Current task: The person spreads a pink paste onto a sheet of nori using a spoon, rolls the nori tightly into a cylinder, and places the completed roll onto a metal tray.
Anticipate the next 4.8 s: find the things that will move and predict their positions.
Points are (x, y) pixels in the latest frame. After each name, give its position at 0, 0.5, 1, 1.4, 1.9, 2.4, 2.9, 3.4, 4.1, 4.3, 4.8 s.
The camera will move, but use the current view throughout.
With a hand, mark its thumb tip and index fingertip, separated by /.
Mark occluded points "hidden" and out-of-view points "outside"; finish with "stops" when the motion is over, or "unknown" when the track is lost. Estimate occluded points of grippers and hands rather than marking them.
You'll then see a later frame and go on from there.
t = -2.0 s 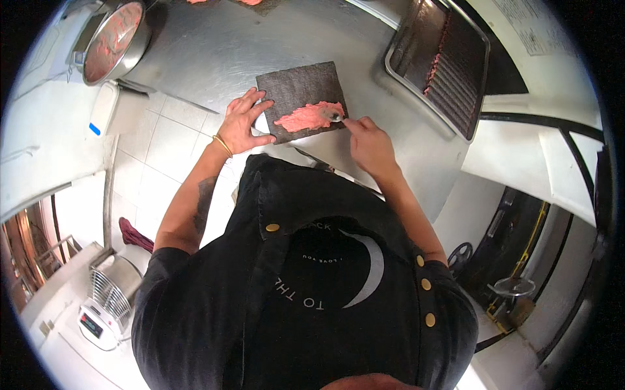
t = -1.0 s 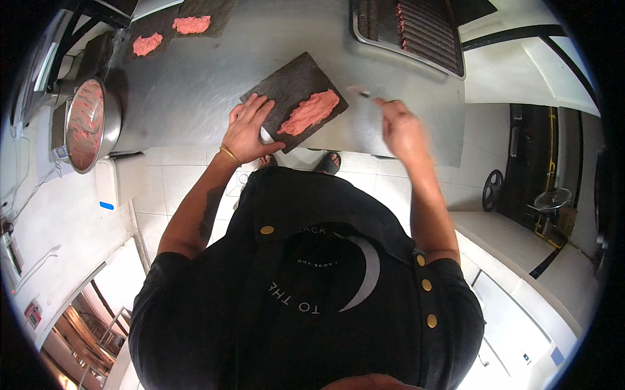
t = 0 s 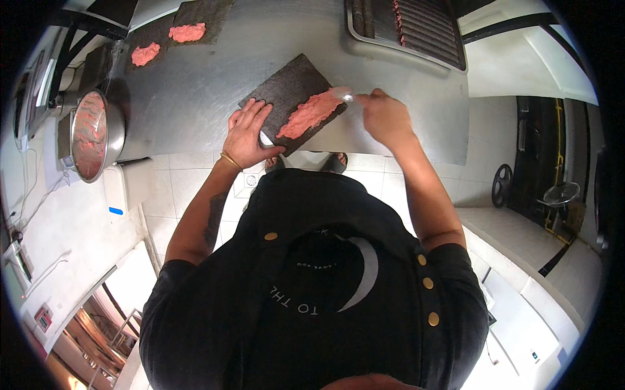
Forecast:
nori sheet with pink paste: (293, 104) (291, 103) (298, 105) (282, 112) (285, 111) (278, 108) (279, 108) (278, 110) (277, 110) (278, 85) (273, 83)
metal spoon: (353, 98) (357, 91) (329, 131) (327, 112) (321, 138) (317, 105) (319, 116) (319, 130) (331, 97) (343, 91) (305, 100)
left hand: (280, 150)/(270, 106) (280, 149)/(271, 108) (287, 105)/(302, 87) (273, 121)/(266, 94) (278, 114)/(276, 87) (275, 116)/(270, 86) (275, 121)/(269, 88) (274, 123)/(268, 89) (273, 121)/(269, 89) (255, 84)/(258, 55) (297, 166)/(288, 130)
right hand: (370, 109)/(359, 97) (372, 102)/(366, 92) (342, 139)/(335, 131) (344, 117)/(334, 110) (342, 144)/(326, 136) (336, 106)/(326, 103) (337, 116)/(327, 114) (338, 132)/(327, 129) (346, 106)/(338, 97) (358, 98)/(352, 90) (322, 107)/(310, 101)

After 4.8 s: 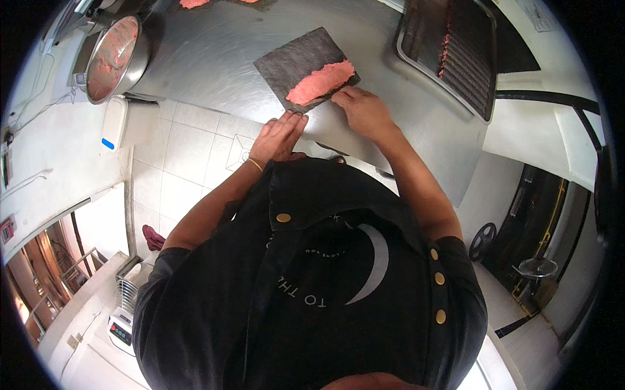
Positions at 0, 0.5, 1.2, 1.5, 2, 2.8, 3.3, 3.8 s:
metal spoon: (331, 96) (366, 83) (343, 88) (342, 85) (356, 78) (369, 74) (382, 82) (378, 90)
left hand: (300, 156)/(305, 118) (296, 153)/(305, 115) (292, 135)/(303, 114) (292, 132)/(304, 114) (291, 130)/(303, 114) (288, 135)/(300, 113) (289, 141)/(297, 113) (285, 136)/(296, 114)
right hand: (346, 107)/(335, 98) (386, 97)/(379, 86) (359, 96)/(354, 90) (357, 96)/(350, 87) (373, 89)/(366, 81) (382, 84)/(376, 76) (395, 86)/(388, 81) (390, 95)/(383, 89)

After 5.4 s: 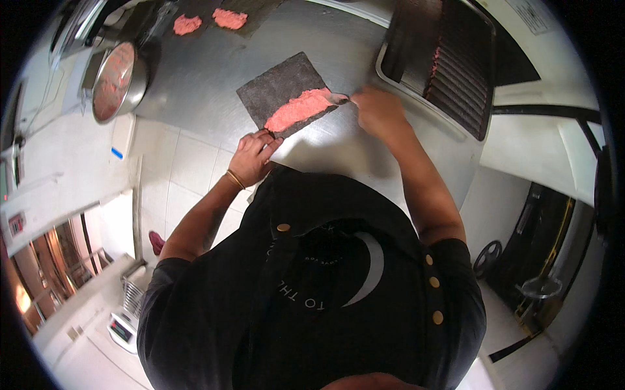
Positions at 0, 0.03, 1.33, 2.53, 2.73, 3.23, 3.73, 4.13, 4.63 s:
nori sheet with pink paste: (288, 95) (286, 95) (287, 96) (285, 119) (287, 119) (286, 119) (285, 118) stops
metal spoon: (349, 99) (350, 101) (314, 118) (332, 103) (329, 96) (325, 107) (335, 114) (327, 122) (335, 112)
left hand: (272, 164)/(280, 140) (272, 164)/(279, 140) (278, 167)/(279, 143) (277, 124)/(277, 94) (276, 124)/(280, 94) (279, 129)/(282, 99) (278, 130)/(282, 98) stops
right hand: (368, 107)/(359, 101) (368, 108)/(359, 103) (328, 126)/(317, 119) (338, 114)/(334, 103) (337, 104)/(332, 94) (334, 118)/(330, 107) (344, 124)/(338, 114) (339, 133)/(332, 124) (349, 126)/(340, 114)

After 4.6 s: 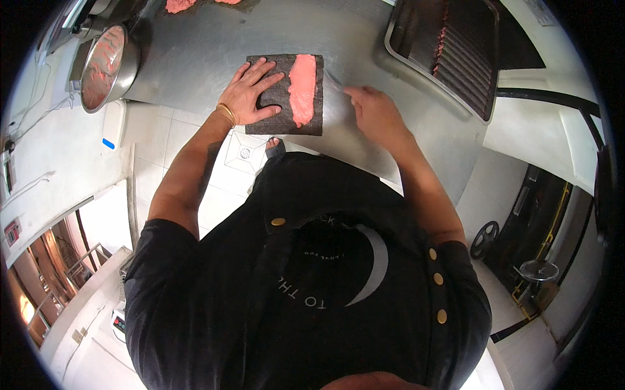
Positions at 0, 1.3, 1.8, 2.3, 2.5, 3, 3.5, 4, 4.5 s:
nori sheet with pink paste: (284, 95) (288, 93) (291, 92) (289, 94) (287, 97) (287, 98) (287, 97) (320, 102) (329, 108)
metal spoon: (343, 87) (324, 87) (324, 83) (324, 84) (332, 122) (331, 117) (338, 82) (382, 66) (340, 110)
left hand: (277, 108)/(282, 75) (280, 105)/(285, 71) (285, 103)/(288, 68) (283, 109)/(279, 73) (282, 114)/(274, 78) (283, 114)/(274, 78) (285, 109)/(274, 71) (319, 134)/(309, 100) (312, 150)/(318, 119)
right hand: (357, 101)/(347, 90) (349, 98)/(333, 90) (343, 85)/(328, 81) (349, 86)/(331, 82) (355, 122)/(338, 122) (351, 114)/(337, 113) (327, 106)/(344, 79) (381, 85)/(387, 68) (353, 136)/(351, 119)

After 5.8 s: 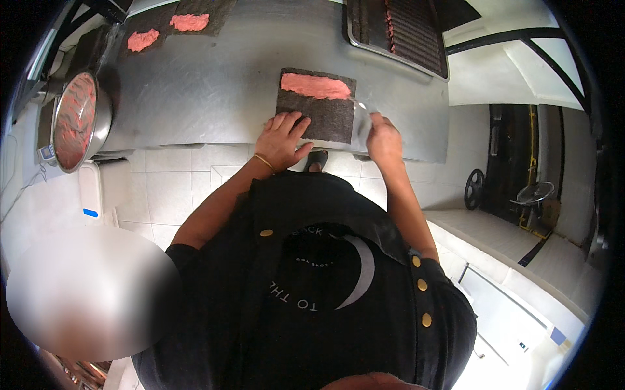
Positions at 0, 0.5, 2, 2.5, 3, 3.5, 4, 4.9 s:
metal spoon: (365, 108) (341, 89) (347, 73) (342, 68) (353, 81) (310, 76) (364, 78) (353, 107)
left hand: (310, 145)/(307, 121) (297, 128)/(288, 112) (304, 132)/(283, 119) (304, 133)/(283, 121) (304, 133)/(284, 120) (303, 132)/(283, 119) (308, 129)/(293, 111) (302, 143)/(305, 124)
right hand: (374, 128)/(372, 119) (359, 94)/(352, 89) (356, 64)/(351, 64) (350, 58)/(344, 59) (358, 72)/(353, 73) (314, 66)/(308, 67) (384, 80)/(375, 77) (364, 117)/(359, 109)

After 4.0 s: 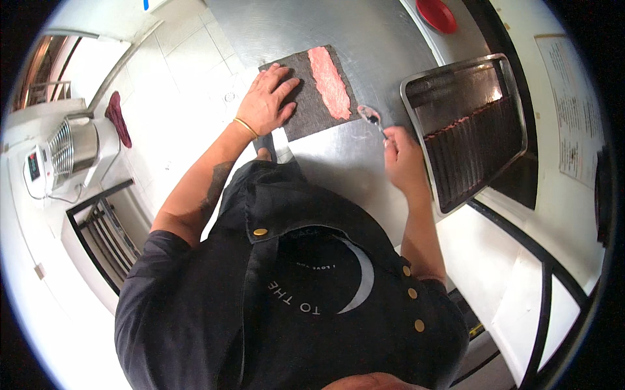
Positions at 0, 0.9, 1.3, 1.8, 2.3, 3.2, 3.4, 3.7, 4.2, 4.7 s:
nori sheet with pink paste: (309, 92) (315, 95) (318, 95) (317, 97) (317, 98) stops
metal spoon: (378, 124) (341, 131) (328, 95) (326, 131) (317, 91) (314, 75) (303, 65) (304, 68) (323, 74) (310, 60)
left hand: (290, 103)/(296, 79) (276, 107)/(293, 98) (274, 110)/(294, 101) (265, 105)/(290, 98) (264, 105)/(289, 97) (253, 94)/(275, 87) stops
right hand: (391, 144)/(387, 134) (339, 147)/(343, 137) (324, 114)/(331, 100) (312, 141)/(320, 139) (306, 101)/(320, 98) (299, 85)/(306, 78) (291, 76)/(299, 70) (292, 83)/(299, 75) (306, 81)/(313, 75) (301, 73)/(308, 68)

